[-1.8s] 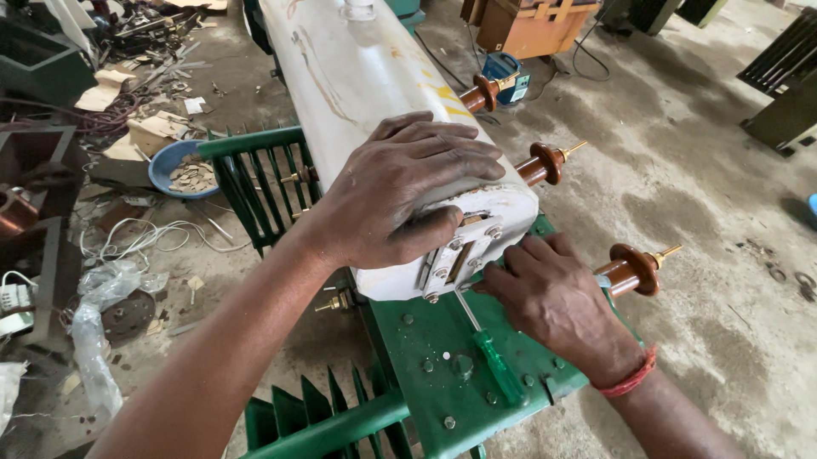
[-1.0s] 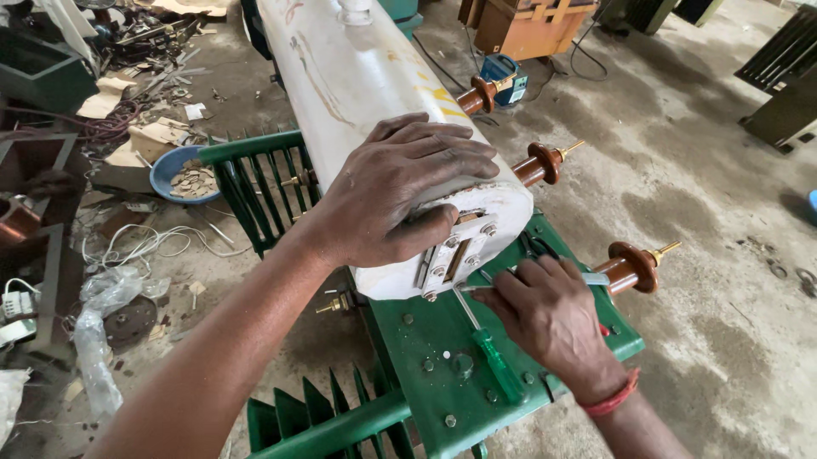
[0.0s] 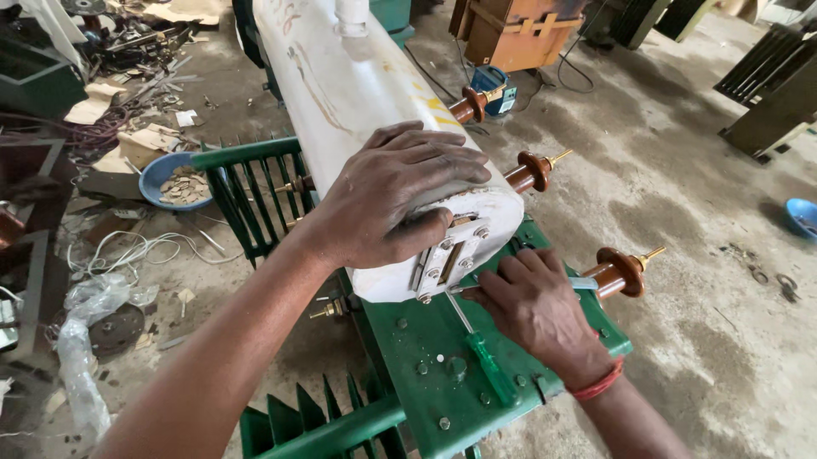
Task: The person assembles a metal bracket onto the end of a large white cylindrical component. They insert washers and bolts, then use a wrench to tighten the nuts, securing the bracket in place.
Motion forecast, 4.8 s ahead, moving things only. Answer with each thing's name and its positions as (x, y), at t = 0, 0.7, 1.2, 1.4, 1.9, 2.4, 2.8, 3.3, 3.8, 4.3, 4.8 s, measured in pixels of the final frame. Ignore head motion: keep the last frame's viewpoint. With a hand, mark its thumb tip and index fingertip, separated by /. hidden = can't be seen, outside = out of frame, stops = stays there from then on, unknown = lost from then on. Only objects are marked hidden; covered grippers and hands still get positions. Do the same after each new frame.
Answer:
small silver open-end wrench: (472, 289) (434, 306) (468, 280) (464, 287) (457, 337) (465, 280) (455, 347) (494, 344) (470, 282) stops
right hand: (474, 295)/(493, 291) (447, 323)/(424, 341) (474, 295)/(490, 282) (457, 282)/(472, 283) (462, 311)/(448, 328) (466, 294)/(489, 282) (454, 339)/(446, 339) (499, 328)/(495, 321) (475, 295)/(474, 283) (489, 299)/(476, 281) (482, 285)/(491, 273)

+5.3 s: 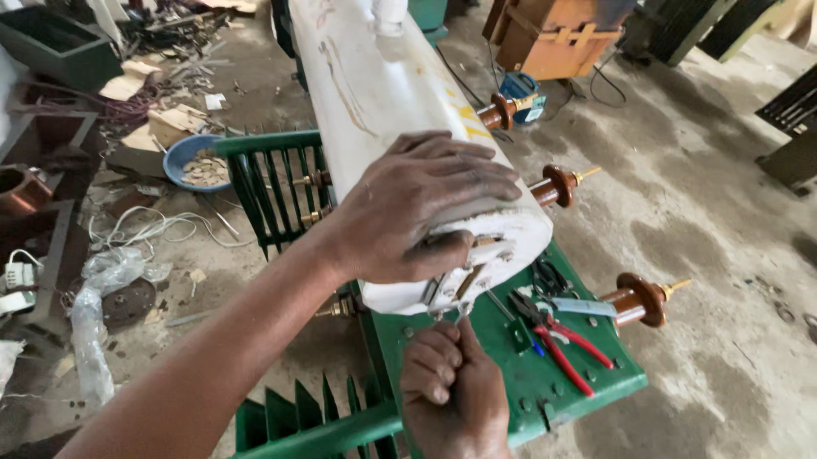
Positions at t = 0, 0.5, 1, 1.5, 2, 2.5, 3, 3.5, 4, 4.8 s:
small silver open-end wrench: (458, 324) (463, 344) (500, 300) (487, 291) (462, 320) (462, 316) (354, 385) (436, 388) (465, 320) (409, 374)
left hand: (468, 243)/(519, 186) (471, 243)/(522, 180) (472, 236)/(526, 176) (469, 227)/(518, 175) (472, 241)/(525, 184) (463, 227)/(508, 178) (470, 239)/(511, 186) (467, 236)/(515, 178) (464, 243)/(511, 181) (465, 245)/(515, 184)
right hand: (466, 322)/(455, 344) (432, 353)/(464, 337) (554, 269)/(542, 282) (522, 299)/(526, 295) (470, 322)/(447, 337) (465, 322)/(444, 336) (398, 381)/(395, 380) (448, 358)/(428, 361) (460, 319)/(462, 314) (413, 366)/(401, 370)

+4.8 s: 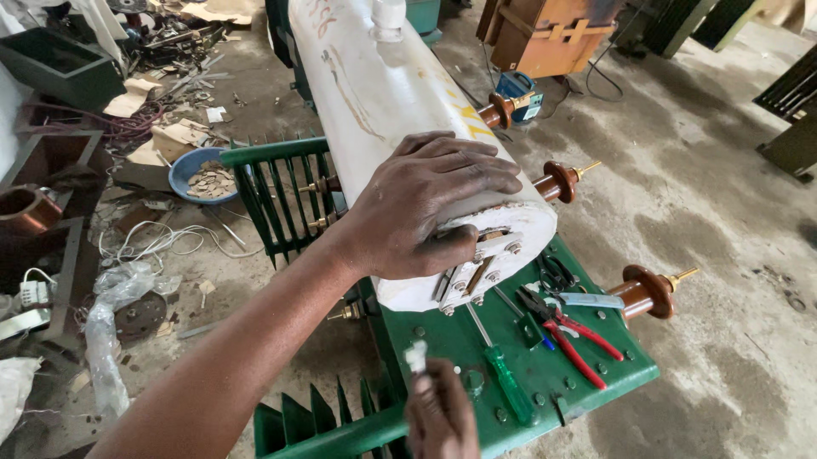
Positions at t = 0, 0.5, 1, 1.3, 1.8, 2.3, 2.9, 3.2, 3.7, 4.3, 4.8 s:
small silver open-end wrench: (421, 372) (452, 327) (465, 332) (461, 319) (428, 318) (524, 292) (478, 313) (477, 336) (516, 268) (462, 345) (510, 255)
left hand: (470, 241)/(514, 183) (472, 241)/(515, 182) (470, 241)/(514, 184) (469, 241)/(516, 181) (468, 237)/(504, 181) (468, 238)/(512, 180) (464, 240)/(509, 179) (467, 237)/(512, 183) (466, 238)/(508, 181) (466, 230)/(510, 179) (477, 216)/(514, 168)
right hand: (425, 365)/(413, 369) (459, 317)/(438, 334) (470, 327)/(461, 335) (464, 316)/(462, 328) (440, 319)/(417, 335) (528, 298)/(531, 284) (492, 294)/(467, 307) (489, 339)/(466, 359) (544, 286)/(532, 265) (479, 332)/(459, 349) (545, 264)/(536, 253)

